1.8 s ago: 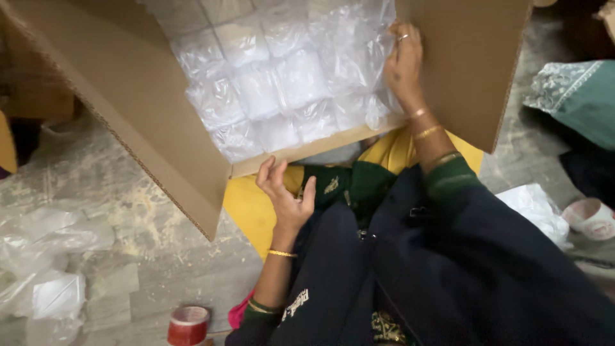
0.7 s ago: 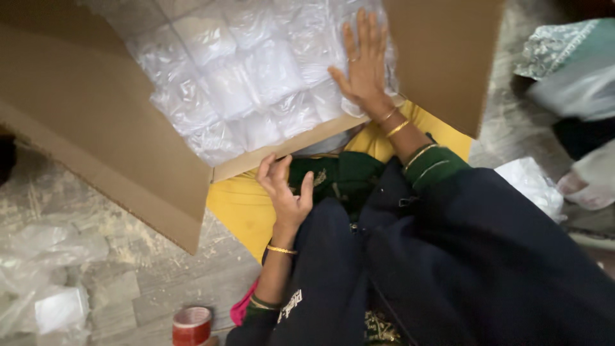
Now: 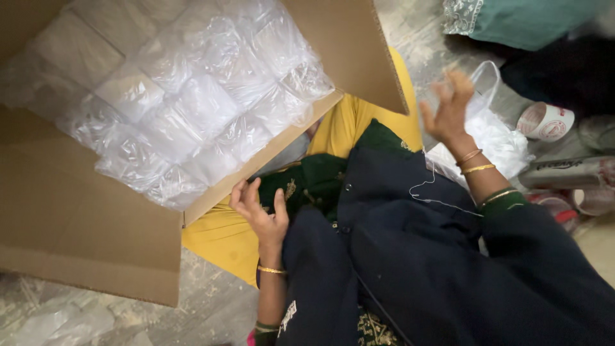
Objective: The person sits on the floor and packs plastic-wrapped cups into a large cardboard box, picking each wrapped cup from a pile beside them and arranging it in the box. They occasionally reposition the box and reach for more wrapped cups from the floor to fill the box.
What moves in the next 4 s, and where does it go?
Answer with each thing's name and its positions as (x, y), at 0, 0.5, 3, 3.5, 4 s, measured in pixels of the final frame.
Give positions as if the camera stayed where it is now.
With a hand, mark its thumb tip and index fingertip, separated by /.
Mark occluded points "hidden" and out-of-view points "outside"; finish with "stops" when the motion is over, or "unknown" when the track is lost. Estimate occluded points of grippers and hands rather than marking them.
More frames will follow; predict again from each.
large cardboard box: (187, 106) (181, 100) (226, 39) (274, 27) (258, 24)
white plastic carrier bag: (480, 135) (469, 157) hidden hidden hidden
right hand: (417, 113)/(425, 95) (451, 102)/(469, 80) (280, 157)/(261, 140) (340, 138)/(320, 126) (309, 157)/(294, 138)

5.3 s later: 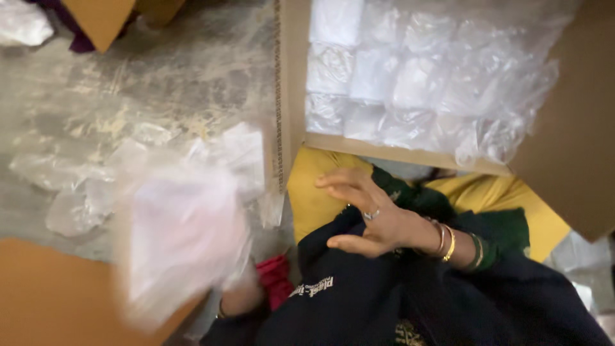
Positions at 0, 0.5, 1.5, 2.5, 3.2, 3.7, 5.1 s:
plastic-wrapped cup: (178, 235) (263, 252) (324, 173) hidden hidden hidden hidden
plastic-wrapped cup: (211, 183) (357, 214) hidden hidden hidden hidden hidden
plastic-wrapped cup: hidden (108, 191) (108, 191) (108, 191) (135, 178) (149, 139) (346, 185)
plastic-wrapped cup: hidden (141, 148) (141, 148) (141, 148) (141, 148) (146, 119) (398, 123)
left hand: (237, 223)/(122, 223) (316, 271)/(224, 231) (370, 211)/(325, 170) (160, 122)/(125, 126) (161, 175)/(120, 172) (177, 134)/(136, 127) (379, 206)/(336, 184)
right hand: (331, 243)/(329, 188) (376, 243)/(341, 171) (355, 206)/(349, 150) (399, 76)/(418, 35) (404, 84)/(422, 45) (406, 83)/(420, 47) (377, 190)/(388, 156)

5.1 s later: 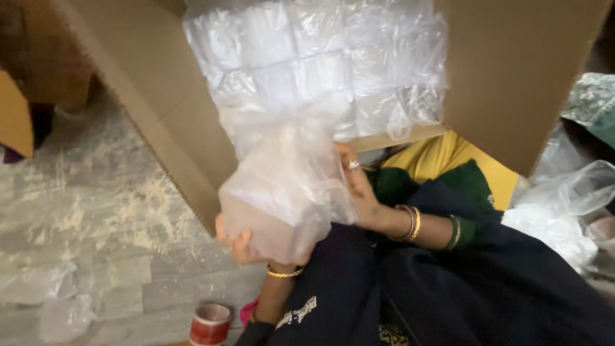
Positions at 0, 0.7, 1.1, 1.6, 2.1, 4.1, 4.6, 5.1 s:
large cardboard box: (322, 67) (322, 67) (322, 67) (322, 67) (322, 67) (330, 56) (322, 58) (348, 40)
plastic-wrapped cup: (274, 211) (271, 189) (302, 169) (440, 15) hidden hidden hidden hidden
plastic-wrapped cup: (288, 139) (397, 18) hidden hidden hidden hidden hidden hidden
left hand: (321, 214)/(264, 214) (279, 198)/(242, 201) (317, 201)/(265, 188) (270, 218)/(221, 219) (224, 228)/(193, 234) (255, 174)/(182, 144) (242, 177)/(179, 148) (244, 180)/(213, 161)
right hand: (322, 196)/(320, 158) (408, 20)/(421, 0) (338, 85)/(356, 35) outside unknown

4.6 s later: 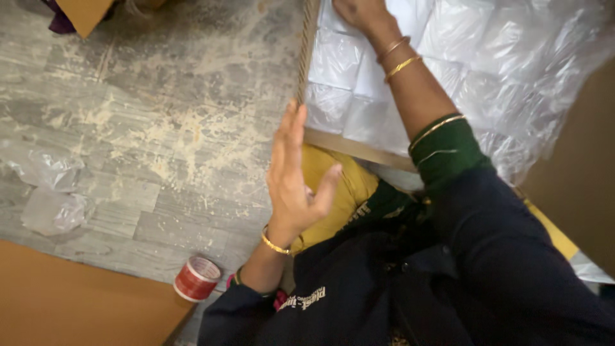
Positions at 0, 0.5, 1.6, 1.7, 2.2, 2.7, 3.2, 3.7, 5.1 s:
large cardboard box: (452, 82) (460, 75) (404, 73) (404, 77) (396, 82) (403, 82) (441, 70) (464, 76) (451, 75)
plastic-wrapped cup: (54, 211) (54, 211) (54, 211) (54, 211) (58, 206) (105, 167) (214, 189) (230, 175) (221, 198)
plastic-wrapped cup: (48, 168) (48, 168) hidden hidden hidden (93, 143) (262, 174) (242, 154) hidden
left hand: (333, 166)/(298, 111) (329, 168)/(318, 138) (75, 162)/(29, 188) (71, 163)/(26, 189) (67, 147)/(33, 177) (139, 154)/(93, 168) (285, 195)/(247, 179) (219, 180)/(197, 180) (384, 130)/(379, 136)

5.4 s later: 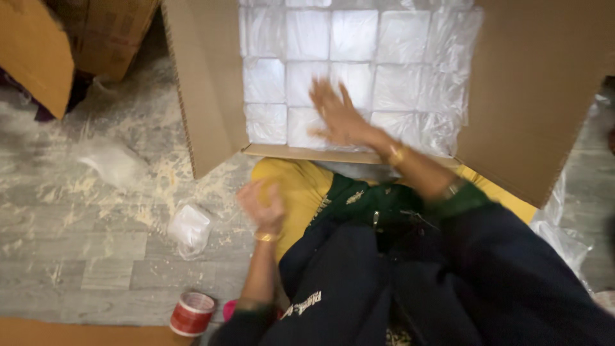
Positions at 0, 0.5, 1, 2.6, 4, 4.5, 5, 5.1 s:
large cardboard box: (356, 72) (357, 86) (368, 87) hidden (368, 87) (368, 87) (359, 81) (358, 83)
plastic-wrapped cup: (190, 229) (188, 219) (194, 217) (173, 186) (473, 55) hidden hidden hidden
plastic-wrapped cup: (115, 163) (115, 163) (115, 163) (115, 163) (115, 163) (115, 163) (170, 196) (176, 194)
left hand: (271, 184)/(261, 182) (213, 217)/(175, 217) (197, 213)/(170, 221) (198, 175)/(155, 176) (239, 217)/(181, 230) (198, 182)/(155, 187) (183, 176)/(152, 190) (199, 179)/(162, 180)
right hand: (309, 134)/(311, 91) (373, 168)/(370, 156) (395, 160)/(393, 156) unknown

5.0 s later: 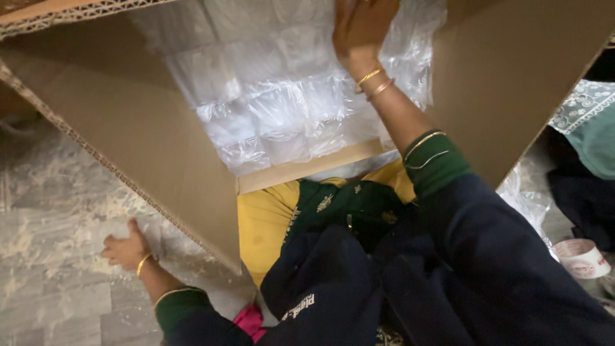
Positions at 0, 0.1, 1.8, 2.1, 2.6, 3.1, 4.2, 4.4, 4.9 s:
large cardboard box: (303, 82) (302, 84) (307, 77) (303, 78) (300, 92) (302, 91) (293, 79) (268, 80) (261, 73)
left hand: (135, 210)/(103, 233) (155, 210)/(112, 220) (293, 212)/(251, 209) (316, 189)/(303, 170) (344, 171)/(337, 152) (361, 120)/(358, 97) (293, 97)/(268, 62) (294, 141)/(266, 110) (282, 166)/(270, 146)
right hand: (340, 1)/outside (326, 19)/outside outside outside/(399, 8) unknown

